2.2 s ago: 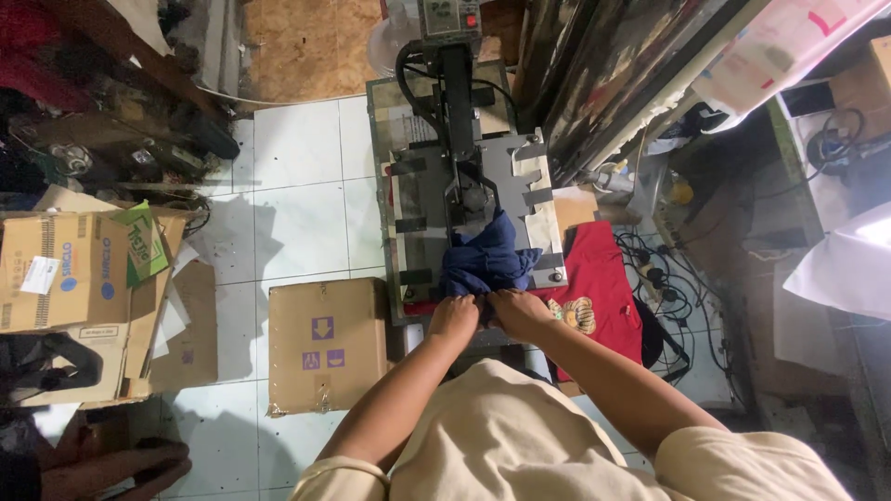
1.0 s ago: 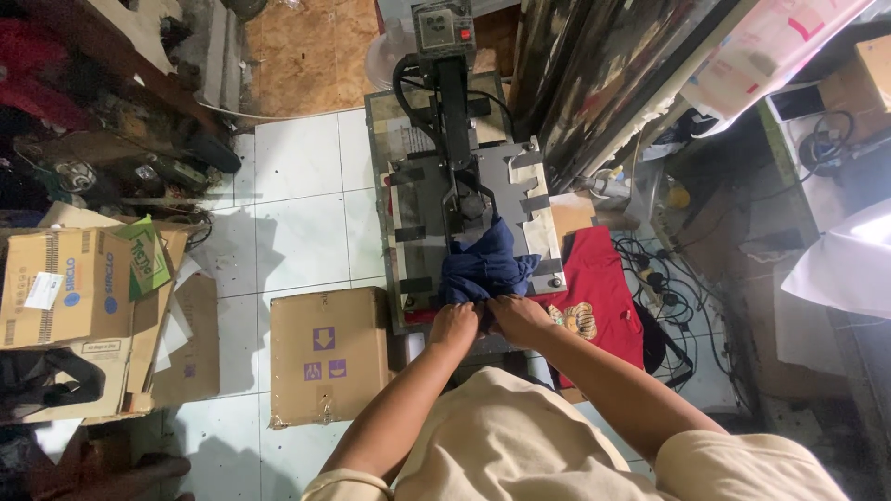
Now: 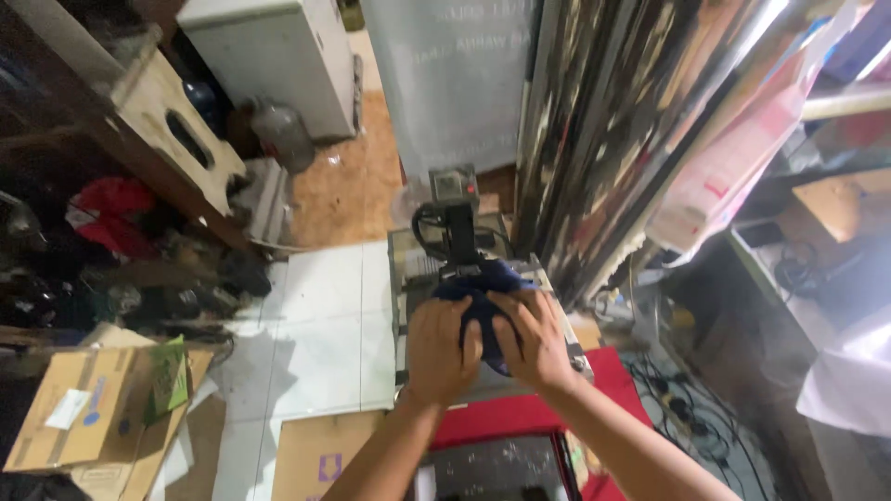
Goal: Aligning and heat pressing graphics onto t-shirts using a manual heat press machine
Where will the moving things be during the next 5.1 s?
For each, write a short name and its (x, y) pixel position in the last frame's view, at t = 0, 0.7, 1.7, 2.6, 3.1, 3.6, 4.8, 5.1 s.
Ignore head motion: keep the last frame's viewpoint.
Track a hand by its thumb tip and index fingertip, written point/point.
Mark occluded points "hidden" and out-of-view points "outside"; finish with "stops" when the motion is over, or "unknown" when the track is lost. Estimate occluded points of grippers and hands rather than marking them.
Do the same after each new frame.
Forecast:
heat press handle wrapped in navy cloth: (483, 306) (475, 232) (474, 234) hidden hidden hidden hidden hidden
gray heat press upper platen: (484, 334) (479, 323) (455, 364) stops
red t-shirt with bull graphic: (490, 417) (490, 417) (490, 417) (484, 374) (482, 368) (484, 400) stops
sliding lower platen with reddish pad: (490, 429) (490, 429) (490, 429) (484, 379) (482, 374) (486, 406) stops
left hand: (473, 323)/(472, 299) (459, 194)/(455, 203) (463, 326)/(459, 306) (434, 425)/(413, 411) (434, 426)/(420, 428) (437, 477)/(419, 476) (431, 455)/(417, 453) (435, 474)/(427, 483)
right hand: (497, 318)/(489, 294) (484, 190)/(482, 186) (505, 323)/(505, 311) (546, 403)/(558, 386) (546, 406)/(558, 397) (558, 453)/(571, 449) (562, 433)/(572, 428) (567, 453)/(574, 451)

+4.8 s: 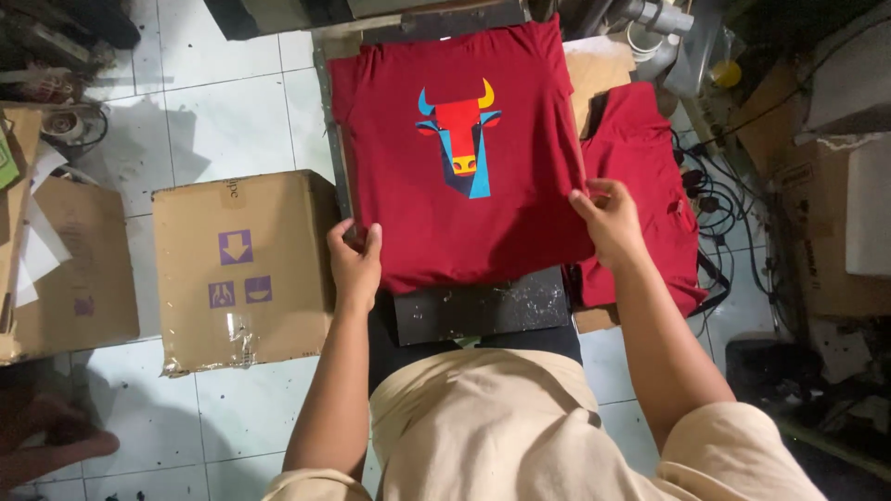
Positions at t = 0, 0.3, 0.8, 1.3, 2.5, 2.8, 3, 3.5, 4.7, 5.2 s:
red t-shirt with bull graphic: (459, 160) (461, 163) (460, 164) (464, 185) (466, 93) (456, 143) stops
left hand: (373, 229)/(352, 229) (381, 256)/(371, 268) (377, 215)/(362, 218) (378, 226)/(363, 232) (329, 155)/(306, 128) (364, 225)/(341, 209) (361, 224)/(345, 207) (385, 256)/(372, 232) (401, 266)/(394, 245) (373, 263)/(370, 248)
right hand: (574, 196)/(588, 190) (575, 225)/(584, 223) (563, 194)/(576, 189) (564, 203)/(578, 198) (631, 117)/(644, 79) (570, 198)/(587, 173) (580, 200)/(590, 179) (573, 226)/(575, 198) (548, 230)/(547, 215) (570, 226)/(568, 219)

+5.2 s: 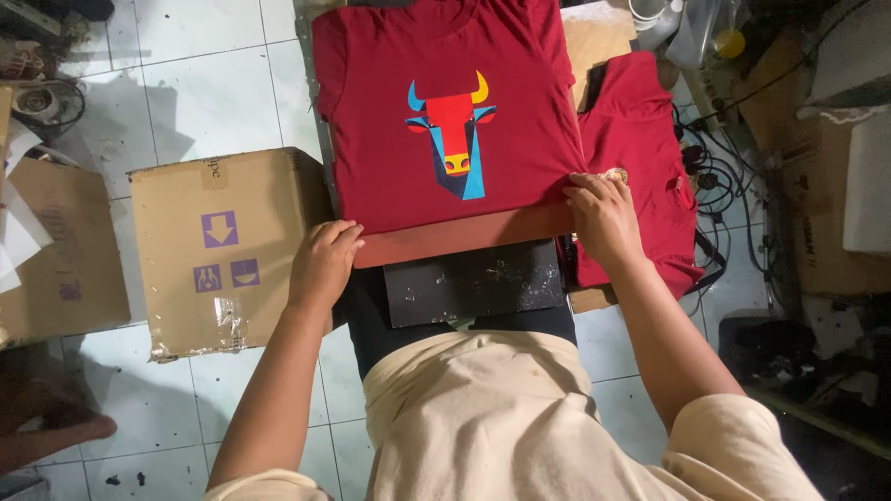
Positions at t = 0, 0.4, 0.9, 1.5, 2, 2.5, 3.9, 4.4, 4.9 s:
red t-shirt with bull graphic: (451, 122) (451, 120) (450, 120) (452, 125) (452, 124) (458, 161) (462, 162) (459, 169) (377, 161)
left hand: (364, 243)/(360, 229) (369, 234)/(363, 223) (361, 232)/(357, 226) (361, 224)/(338, 219) (359, 204)/(343, 203) (361, 207)/(340, 201) (358, 188)/(354, 190) (304, 180)/(305, 178) (156, 229)/(152, 183)
right hand: (567, 203)/(565, 197) (564, 200)/(565, 189) (571, 195)/(570, 191) (573, 189)/(591, 177) (578, 165)/(589, 166) (568, 175)/(586, 169) (581, 140)/(588, 142) (616, 138)/(628, 127) (541, 97)/(542, 35)

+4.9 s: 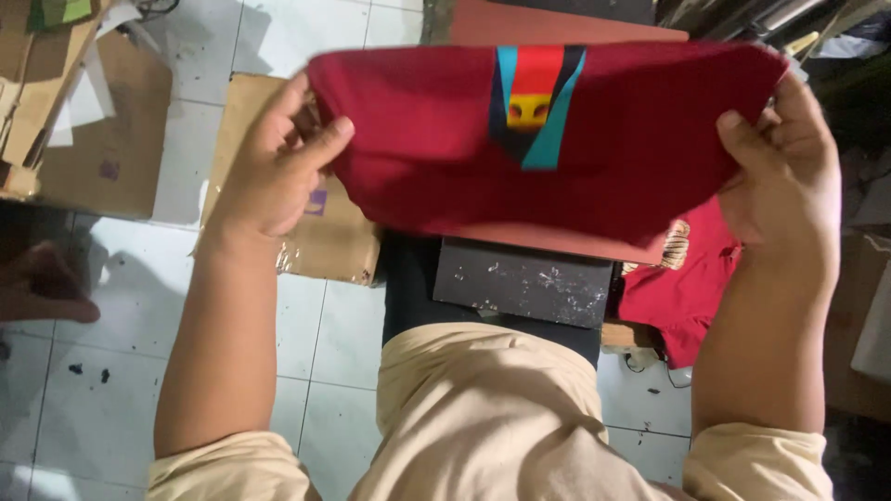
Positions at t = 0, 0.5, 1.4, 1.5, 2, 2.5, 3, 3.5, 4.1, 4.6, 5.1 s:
red t-shirt with bull graphic: (536, 132) (419, 213) (284, 161) stops
red t-shirt with teddy bear graphic: (682, 278) (682, 278) (682, 278) (682, 278) (682, 278) (682, 278) (682, 260) (731, 240) (838, 315) (755, 302) (667, 91)
left hand: (347, 121)/(348, 79) (202, 218)/(180, 175) (216, 236)/(214, 230) (260, 242)/(239, 214) (293, 238)/(279, 216) (505, 215)/(506, 198) (634, 270)/(635, 252) (678, 274)/(709, 250) (754, 235)/(736, 208) (611, 226)/(596, 188) (466, 82)/(484, 72)
right hand: (716, 123)/(739, 68) (607, 178)/(623, 123) (395, 174)/(385, 172) (378, 196)/(356, 176) (368, 219)/(354, 186) (631, 236)/(627, 223) (606, 289)/(615, 286) (710, 293)/(706, 285) outside (882, 328)/(889, 303) (819, 178)/(814, 149)

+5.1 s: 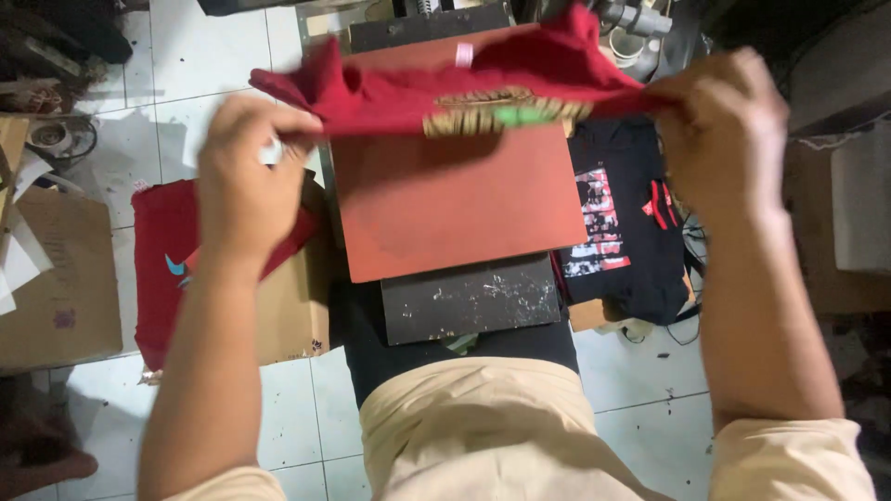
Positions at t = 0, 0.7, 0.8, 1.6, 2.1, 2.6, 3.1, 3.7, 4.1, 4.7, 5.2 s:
red t-shirt with teddy bear graphic: (480, 90) (457, 156) (455, 156) (456, 148) (480, 177) (444, 97) (449, 133) (453, 144) stops
left hand: (307, 140)/(314, 128) (374, 229)/(357, 215) (375, 227)/(358, 216) (356, 196)/(352, 198) (345, 179)/(323, 130) (358, 138)/(345, 145) (365, 195)/(362, 205) (359, 231)/(351, 230) (362, 245)/(349, 242) (374, 262)/(351, 249) (434, 250)/(421, 212)
right hand: (668, 116)/(650, 93) (567, 197)/(576, 184) (563, 195)/(576, 184) (566, 171)/(572, 163) (625, 134)/(641, 64) (548, 115)/(547, 105) (543, 167)/(548, 162) (566, 185)/(578, 163) (574, 200)/(586, 181) (566, 223)/(584, 197) (497, 227)/(506, 189)

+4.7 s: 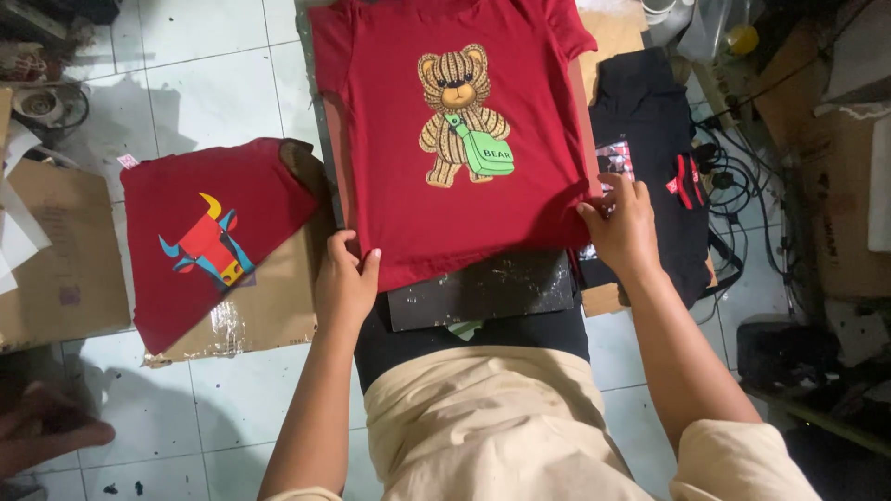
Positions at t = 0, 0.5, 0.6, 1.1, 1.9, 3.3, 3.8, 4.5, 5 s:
red t-shirt with teddy bear graphic: (459, 136) (462, 131) (460, 125) (458, 130) (457, 122) (464, 128) (457, 109) (448, 62) (449, 63)
sliding lower platen with reddish pad: (457, 139) (457, 139) (457, 139) (457, 139) (457, 139) (463, 131) (456, 110) (447, 68) (449, 67)
left hand: (375, 253)/(351, 238) (439, 241)/(425, 199) (419, 258)/(402, 216) (389, 271)/(368, 233) (460, 192)/(437, 155) (387, 269)/(369, 233) (384, 251)/(367, 214) (375, 192)/(356, 157) (421, 211)/(415, 157)
right hand: (582, 209)/(602, 182) (507, 216)/(517, 174) (534, 227)/(546, 184) (571, 246)/(586, 203) (468, 168)/(476, 128) (576, 240)/(590, 206) (572, 216)/(585, 183) (559, 158)/(576, 118) (492, 169)/(505, 126)

